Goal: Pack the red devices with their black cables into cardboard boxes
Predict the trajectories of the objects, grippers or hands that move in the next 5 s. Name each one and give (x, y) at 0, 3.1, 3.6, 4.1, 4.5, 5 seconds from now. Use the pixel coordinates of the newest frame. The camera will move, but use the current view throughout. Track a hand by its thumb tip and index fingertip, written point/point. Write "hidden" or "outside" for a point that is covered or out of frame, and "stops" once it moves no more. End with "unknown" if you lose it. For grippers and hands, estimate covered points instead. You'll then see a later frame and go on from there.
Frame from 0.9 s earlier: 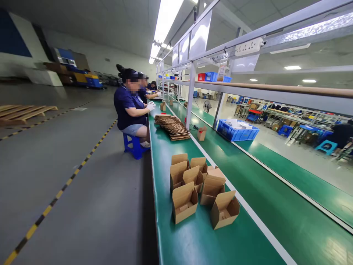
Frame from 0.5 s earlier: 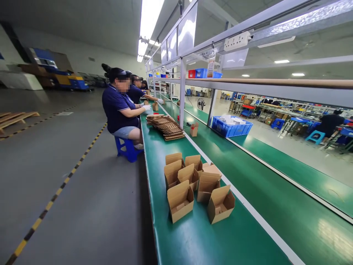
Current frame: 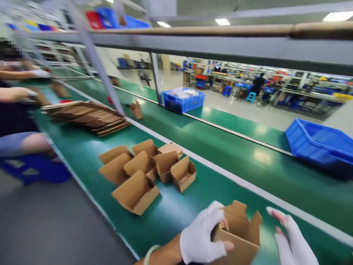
small cardboard box: (238, 236) (237, 199) (237, 199) (237, 199) (237, 191) (236, 190)
red device with black cable: hidden outside outside (254, 216) (234, 194) (234, 196)
left hand: (235, 256)/(229, 233) outside outside/(336, 262) (239, 224)/(231, 185) (229, 205)/(230, 190) (227, 206)/(228, 188)
right hand: (274, 231)/(271, 207) outside outside/(347, 254) (274, 237)/(267, 226) (249, 203)/(243, 196) (239, 203)/(236, 199)

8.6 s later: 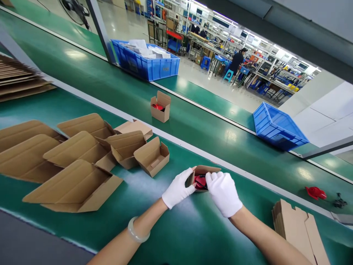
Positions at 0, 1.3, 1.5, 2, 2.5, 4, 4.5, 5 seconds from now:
small cardboard box: (203, 178) (207, 179) (208, 184) (223, 148) (226, 145) (219, 133) (203, 125) (203, 125)
red device with black cable: (200, 182) (201, 182) (201, 185) (216, 149) (221, 147) (216, 134) (201, 126) (201, 126)
red device with black cable: (316, 193) (316, 193) (316, 193) (316, 193) (316, 193) (256, 152) (251, 163) (226, 222)
left hand: (198, 183)/(199, 168) (199, 186)/(197, 168) (201, 194)/(200, 174) (217, 155)/(216, 143) (219, 151)/(220, 142) (214, 138)/(214, 129) (231, 171)/(234, 147) (217, 192)/(226, 185)
right hand: (214, 179)/(211, 181) (205, 187)/(206, 185) (204, 194)/(207, 186) (278, 199)/(271, 192) (229, 155)/(227, 154) (248, 155)/(246, 151) (246, 155)/(240, 153) (232, 203)/(221, 193)

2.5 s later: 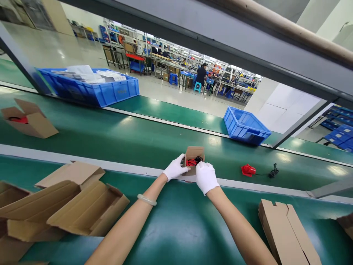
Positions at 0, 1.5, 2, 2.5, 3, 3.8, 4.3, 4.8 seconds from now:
small cardboard box: (194, 160) (186, 146) hidden hidden hidden hidden hidden hidden
red device with black cable: (192, 162) (184, 148) hidden hidden hidden hidden hidden hidden
small cardboard box: (91, 210) (91, 210) (91, 210) (91, 210) (94, 208) (142, 200) (139, 199) (143, 198)
red device with black cable: (248, 171) (218, 164) (213, 177) (171, 262) outside (116, 220) (113, 220) (119, 219)
left hand: (190, 168)/(190, 157) (183, 155)/(181, 144) (206, 187)/(203, 159) (173, 237)/(192, 216) (95, 227)/(53, 228) (138, 222)/(130, 209) (135, 220)/(126, 211) (137, 220)/(131, 204)
right hand: (200, 170)/(199, 168) (220, 163)/(218, 159) (217, 164)/(212, 164) (194, 244)/(180, 235) (141, 260)/(128, 262) (140, 215)/(133, 208) (135, 211)/(134, 208) unknown

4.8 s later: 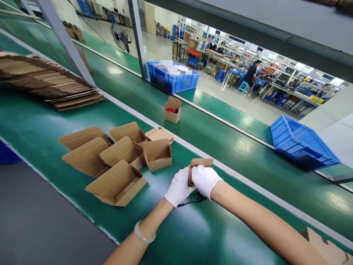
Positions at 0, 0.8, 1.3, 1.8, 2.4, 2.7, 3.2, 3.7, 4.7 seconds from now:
red device with black cable: (196, 176) (197, 178) (199, 181) (198, 183) (200, 172) (196, 169) (199, 171) stops
left hand: (193, 184)/(192, 171) (191, 195)/(193, 178) (228, 255)/(214, 219) (209, 230)/(212, 199) (200, 178)/(201, 171) (197, 179)/(196, 184) (195, 178)/(198, 180) (195, 177)/(197, 177) (195, 181)/(194, 165)

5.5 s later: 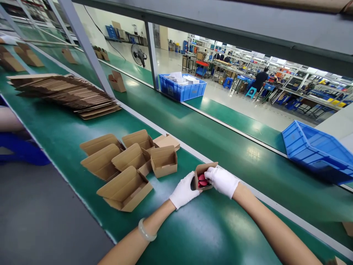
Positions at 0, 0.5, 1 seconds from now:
right hand: (207, 180)/(205, 180) (212, 186)/(213, 188) (201, 186)/(204, 185)

